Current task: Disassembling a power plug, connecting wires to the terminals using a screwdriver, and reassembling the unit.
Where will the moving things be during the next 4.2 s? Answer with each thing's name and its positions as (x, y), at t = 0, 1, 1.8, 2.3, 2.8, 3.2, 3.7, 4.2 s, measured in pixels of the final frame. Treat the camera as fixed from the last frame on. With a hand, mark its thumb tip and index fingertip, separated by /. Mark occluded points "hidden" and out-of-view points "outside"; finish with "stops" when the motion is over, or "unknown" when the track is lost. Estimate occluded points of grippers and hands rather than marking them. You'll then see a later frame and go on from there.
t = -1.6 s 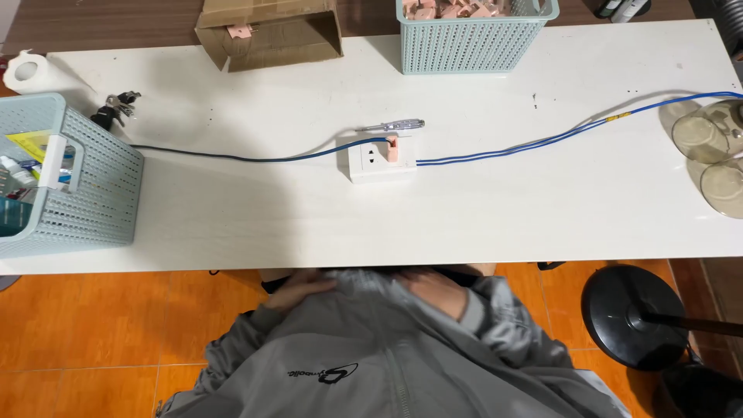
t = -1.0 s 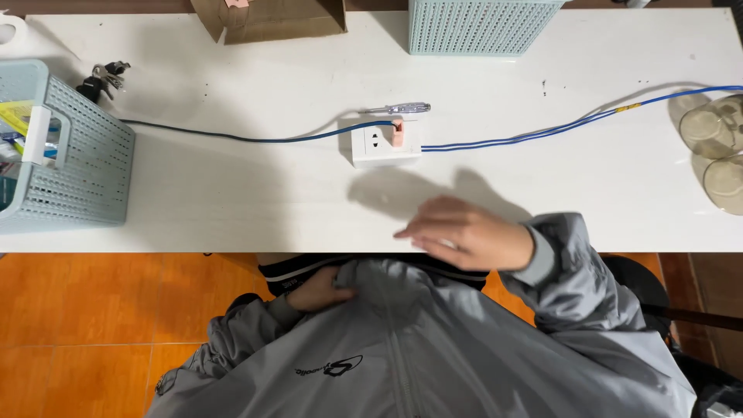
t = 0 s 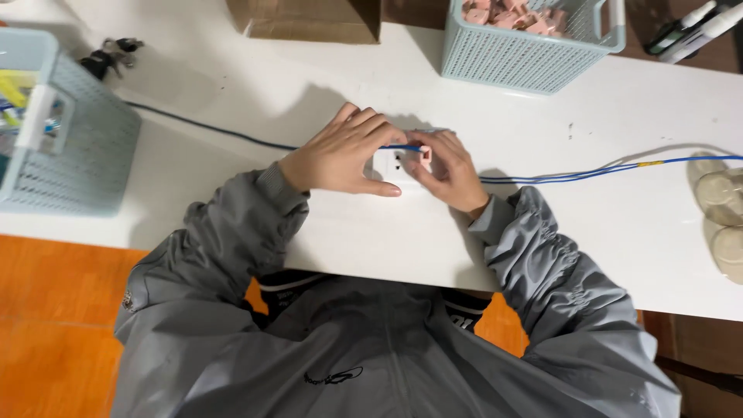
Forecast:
left hand: (400, 196)/(389, 151) (406, 193)/(412, 151) (404, 197)/(412, 155) (405, 199)/(412, 156) (405, 198)/(410, 159) (404, 198)/(410, 160) (405, 199)/(411, 158) (400, 197)/(404, 158)
right hand: (406, 164)/(409, 133) (400, 174)/(404, 138) (403, 192)/(405, 138) stops

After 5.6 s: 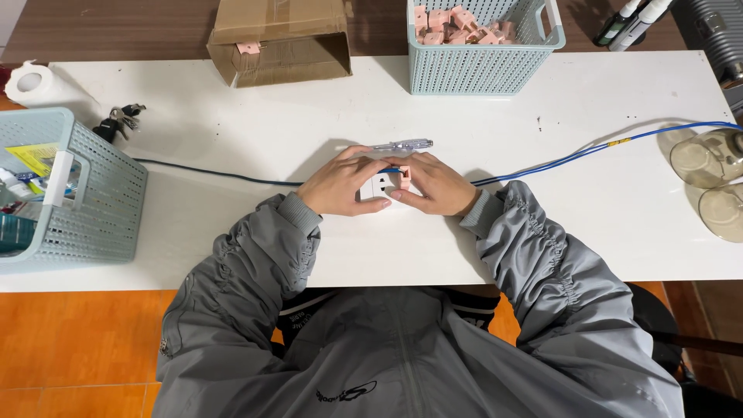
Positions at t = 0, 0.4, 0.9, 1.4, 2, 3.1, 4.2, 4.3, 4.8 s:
white socket box with blue wires: (384, 186) (384, 184) (388, 185) (385, 188) (412, 123) (427, 109) stops
pink two-pin plug: (405, 178) (405, 178) (405, 167) (395, 154) (354, 117) (370, 130) (375, 166) (376, 165) (383, 167)
dark blue power cord: (266, 181) (266, 181) (264, 178) (256, 174) (243, 150) (244, 136) (252, 148) (252, 150) (255, 163)
clear tester screwdriver: (404, 145) (404, 145) (404, 145) (404, 145) hidden (417, 115) (388, 175) (387, 170) (433, 123)
left hand: (391, 203)/(392, 168) (389, 203)/(387, 165) (389, 203)/(380, 161) (392, 183)/(380, 153) (337, 122)/(337, 125) (354, 143)/(357, 141) (380, 175)/(378, 164) (383, 178)/(379, 161) (393, 177)/(382, 163)
right hand: (391, 193)/(384, 157) (389, 191)/(384, 156) (394, 168)/(398, 165) (385, 166)/(391, 136) (406, 153)/(420, 90) (416, 126)/(414, 108) (390, 169)/(387, 158) (392, 171)/(387, 156) (424, 126)/(428, 114)

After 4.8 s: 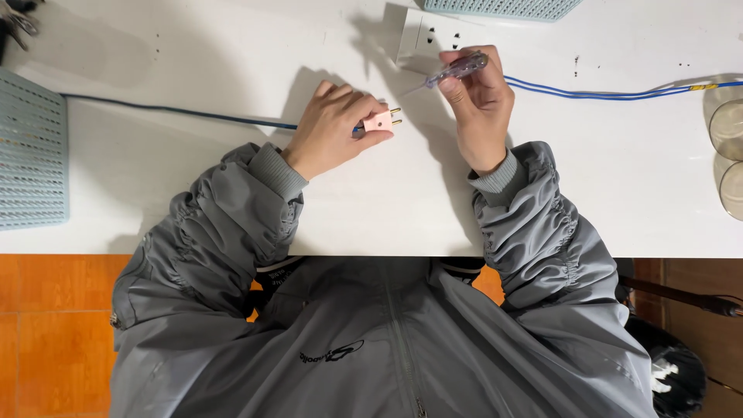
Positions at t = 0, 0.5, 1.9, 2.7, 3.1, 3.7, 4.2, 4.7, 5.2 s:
pink two-pin plug: (380, 122) (380, 130) (384, 130) (384, 137) (391, 135) stops
clear tester screwdriver: (450, 72) (397, 108) (421, 128) (420, 150) (434, 141) (421, 143) stops
left hand: (390, 134)/(377, 115) (393, 140)/(373, 125) (395, 146)/(373, 126) (399, 158)/(383, 130) (395, 150)/(379, 130) stops
right hand: (439, 77)/(446, 60) (409, 114)/(420, 81) (388, 102)/(391, 79) (397, 123)/(389, 101) (405, 118)/(396, 91) (402, 121)/(395, 91) (401, 121)/(396, 92) (398, 122)/(397, 91) (406, 117)/(403, 82)

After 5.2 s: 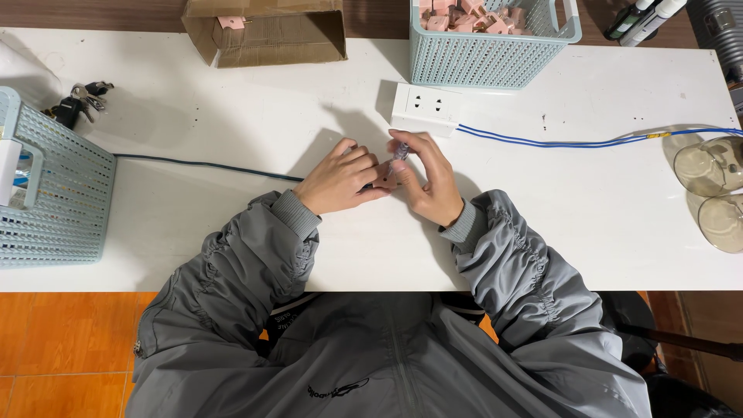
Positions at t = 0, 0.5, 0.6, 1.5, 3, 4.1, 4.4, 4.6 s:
pink two-pin plug: (388, 178) (387, 178) (387, 178) (387, 179) (386, 179) (365, 149) (350, 131) (349, 130)
dark blue power cord: (244, 170) (243, 168) (243, 169) (245, 168) (244, 168) (228, 156) (222, 153) (219, 154)
clear tester screwdriver: (398, 156) (398, 154) (398, 155) (397, 156) (399, 156) (421, 185) (417, 188) (404, 193)
left hand: (389, 193)/(376, 178) (389, 192)/(374, 178) (389, 192)/(375, 179) (388, 191)/(373, 180) (387, 191)/(373, 179) (357, 136)/(364, 122) (334, 116)/(346, 104) (332, 114)/(345, 102)
right hand: (397, 160)/(393, 132) (396, 161)/(392, 133) (394, 160)/(392, 131) (397, 160)/(390, 135) (395, 160)/(391, 135) (397, 188)/(388, 183) (391, 195)/(378, 186) (375, 196)/(363, 188)

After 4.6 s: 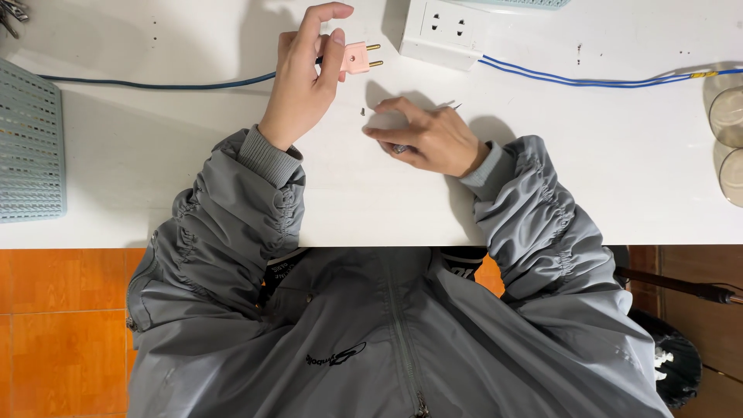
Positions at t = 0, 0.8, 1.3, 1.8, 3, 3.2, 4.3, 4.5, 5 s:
pink two-pin plug: (356, 58) (354, 56) (350, 55) (351, 57) (386, 114) (386, 118) (385, 119) (385, 119) (392, 121)
dark blue power cord: (193, 87) (191, 87) (190, 88) (192, 88) (219, 101) (221, 102) (219, 100) (219, 100) (227, 100)
clear tester screwdriver: (416, 138) (407, 119) (407, 127) (405, 111) (432, 117) (458, 106) (449, 54) (453, 54) (437, 79)
pink plug cover: hidden hidden hidden hidden (391, 112) (418, 91) (417, 99) stops
small dark screw: (362, 111) (362, 111) (362, 111) (360, 88) hidden hidden (360, 87) (360, 87) hidden
left hand: (335, 34)/(352, 18) (336, 34)/(350, 18) (330, 32)/(346, 20) (333, 36)/(348, 22) (380, 132)/(385, 91) (388, 134)/(389, 98) (343, 93)/(344, 69) (349, 91)/(349, 64) (385, 129)/(384, 120)
right hand: (382, 141)/(368, 132) (384, 116)/(368, 98) (383, 128)/(359, 116) (376, 110)/(363, 91) (395, 130)/(397, 102) (415, 108)/(418, 80) (460, 66)/(447, 34) (461, 66)/(444, 38) (429, 81)/(440, 48)

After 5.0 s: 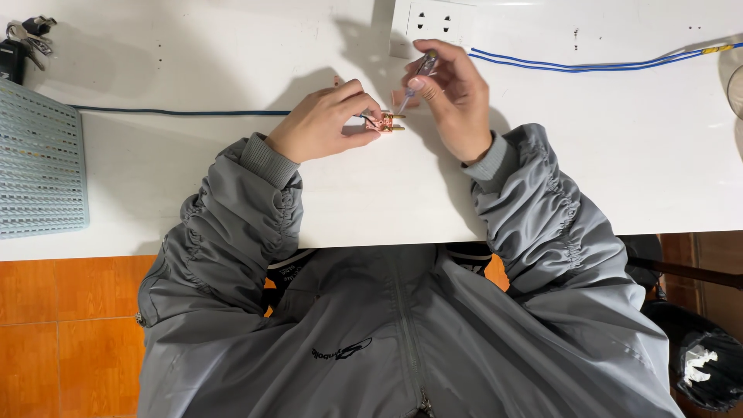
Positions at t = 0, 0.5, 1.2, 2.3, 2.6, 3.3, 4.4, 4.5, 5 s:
clear tester screwdriver: (419, 77) (413, 79) (405, 91) (405, 91) (407, 89) (414, 117) (411, 115) (410, 115) (409, 123)
right hand: (412, 79)/(420, 47) (416, 83)/(416, 50) (398, 94)/(399, 72) (407, 97)/(403, 62) (405, 96)/(404, 62) (382, 118)/(389, 108) (386, 119)/(387, 111) (386, 119)/(389, 110) (384, 130)/(389, 122)

